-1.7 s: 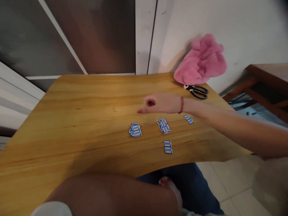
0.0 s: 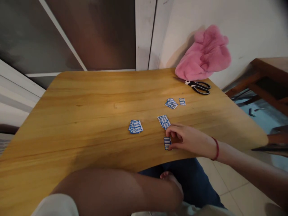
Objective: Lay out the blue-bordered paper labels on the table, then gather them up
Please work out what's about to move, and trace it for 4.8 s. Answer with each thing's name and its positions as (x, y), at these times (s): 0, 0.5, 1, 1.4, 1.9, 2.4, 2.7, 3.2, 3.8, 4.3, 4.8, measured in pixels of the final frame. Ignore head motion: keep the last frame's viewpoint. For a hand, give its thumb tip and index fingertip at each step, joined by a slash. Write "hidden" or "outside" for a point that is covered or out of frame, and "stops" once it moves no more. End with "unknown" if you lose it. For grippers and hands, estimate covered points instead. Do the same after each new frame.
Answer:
stack of blue-bordered labels: (135, 127) (135, 127) (135, 127) (135, 127) (135, 127) (135, 127) (135, 127) (135, 128) (162, 121) (165, 133) (163, 133)
blue-bordered label strip: (167, 143) (143, 130) (139, 129) hidden hidden hidden hidden hidden hidden hidden hidden
blue-bordered label strip: (182, 101) (182, 101) (182, 101) (178, 101) (176, 100) (139, 124) hidden hidden hidden hidden hidden
right hand: (169, 149)/(170, 139) (144, 138)/(145, 129) (171, 109)/(170, 109) (183, 102)/(183, 98) (180, 106)/(175, 99) (142, 128)/(146, 124) (134, 125)/(136, 117) (164, 124)/(160, 124) (164, 128)/(167, 129) (168, 132)/(167, 136) (168, 134)/(169, 137)

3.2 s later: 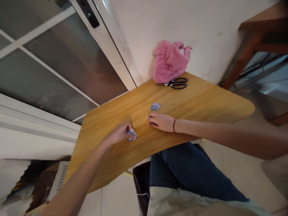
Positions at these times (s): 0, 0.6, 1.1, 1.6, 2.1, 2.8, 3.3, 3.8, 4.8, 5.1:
stack of blue-bordered labels: (131, 134) (146, 123) (151, 132) (149, 133) (148, 134) (151, 133) (150, 133) (149, 134) (160, 100) (149, 94)
left hand: (134, 136)/(130, 131) (147, 125)/(145, 125) (145, 138)/(150, 131) (142, 138)/(145, 133) (146, 138)/(144, 134) (147, 137)/(147, 135) (143, 138)/(149, 133) (146, 136)/(145, 135) (158, 100)/(159, 101) (149, 95)/(147, 95)
right hand: (152, 125)/(150, 126) (147, 128)/(152, 128) (152, 130)/(155, 134) (152, 131)/(155, 134) (151, 131)/(152, 134) (150, 132)/(151, 133) (151, 132)/(152, 133) (151, 132)/(152, 134) (159, 102)/(162, 104) (168, 94)/(166, 94)

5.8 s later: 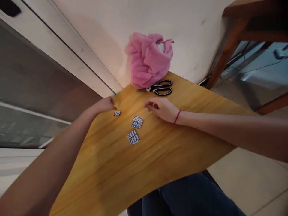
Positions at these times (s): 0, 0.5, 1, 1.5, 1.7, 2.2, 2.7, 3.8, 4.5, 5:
stack of blue-bordered labels: (138, 122) (137, 123) (122, 122) (123, 124) (123, 125) (124, 127) (126, 127) (122, 126) (123, 126) (124, 126)
left hand: (119, 109)/(115, 105) (140, 126)/(135, 121) (126, 123)/(122, 122) (121, 125)/(120, 123) (121, 125)/(121, 123) (120, 125)/(122, 123) (122, 126)/(123, 123) (121, 128)/(122, 125) (121, 130)/(120, 129) (122, 129)/(120, 130)
right hand: (148, 107)/(145, 108) (148, 111)/(144, 111) (128, 124)/(129, 118) (122, 123)/(123, 122) (123, 123)/(124, 120) (133, 126)/(132, 121) (136, 125)/(136, 117) (128, 125)/(129, 122) (126, 127)/(126, 124) (127, 127)/(126, 125)

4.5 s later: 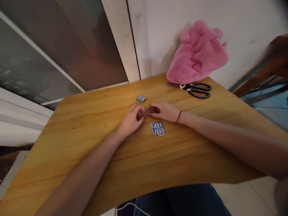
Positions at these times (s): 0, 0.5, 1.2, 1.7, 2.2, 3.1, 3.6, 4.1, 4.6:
stack of blue-bordered labels: (146, 113) (148, 114) (145, 114) (138, 106) stops
stack of blue-bordered grid labels: (158, 129) (158, 129) (158, 129) (158, 129) (158, 129) (156, 131) (153, 133) (154, 134) (150, 130)
left hand: (144, 116)/(144, 115) (146, 116)/(145, 115) (146, 115)/(142, 113) (138, 106)/(136, 104) (136, 104)/(134, 99) (156, 132)/(151, 127) (153, 133)/(149, 131) (151, 132)/(150, 131) (152, 127)/(145, 125)
right hand: (149, 115)/(148, 112) (150, 116)/(148, 114) (149, 113)/(151, 113) (148, 106)/(149, 107) (148, 105)/(148, 106) (150, 104)/(149, 104) (150, 105)/(149, 105) (150, 105)/(148, 106) (147, 111)/(146, 113)

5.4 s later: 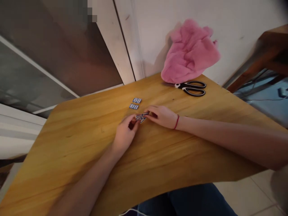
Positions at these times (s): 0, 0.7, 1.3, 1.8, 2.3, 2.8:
right hand: (145, 116)/(144, 115) (148, 120)/(146, 119) (145, 119)/(146, 120) (147, 123)/(146, 120) (146, 121)/(148, 120) (144, 120)/(145, 121)

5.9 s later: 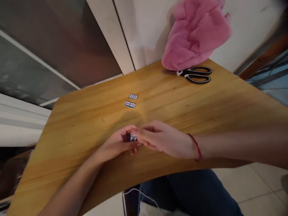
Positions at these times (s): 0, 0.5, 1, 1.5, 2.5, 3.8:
stack of blue-bordered labels: (133, 137) (137, 144) (139, 143) (141, 145) (140, 153) (141, 155)
left hand: (144, 145)/(139, 138) (139, 146)/(138, 137) (138, 136)/(138, 138) (140, 138)/(139, 140) (141, 143)/(138, 148) (136, 132)/(128, 137)

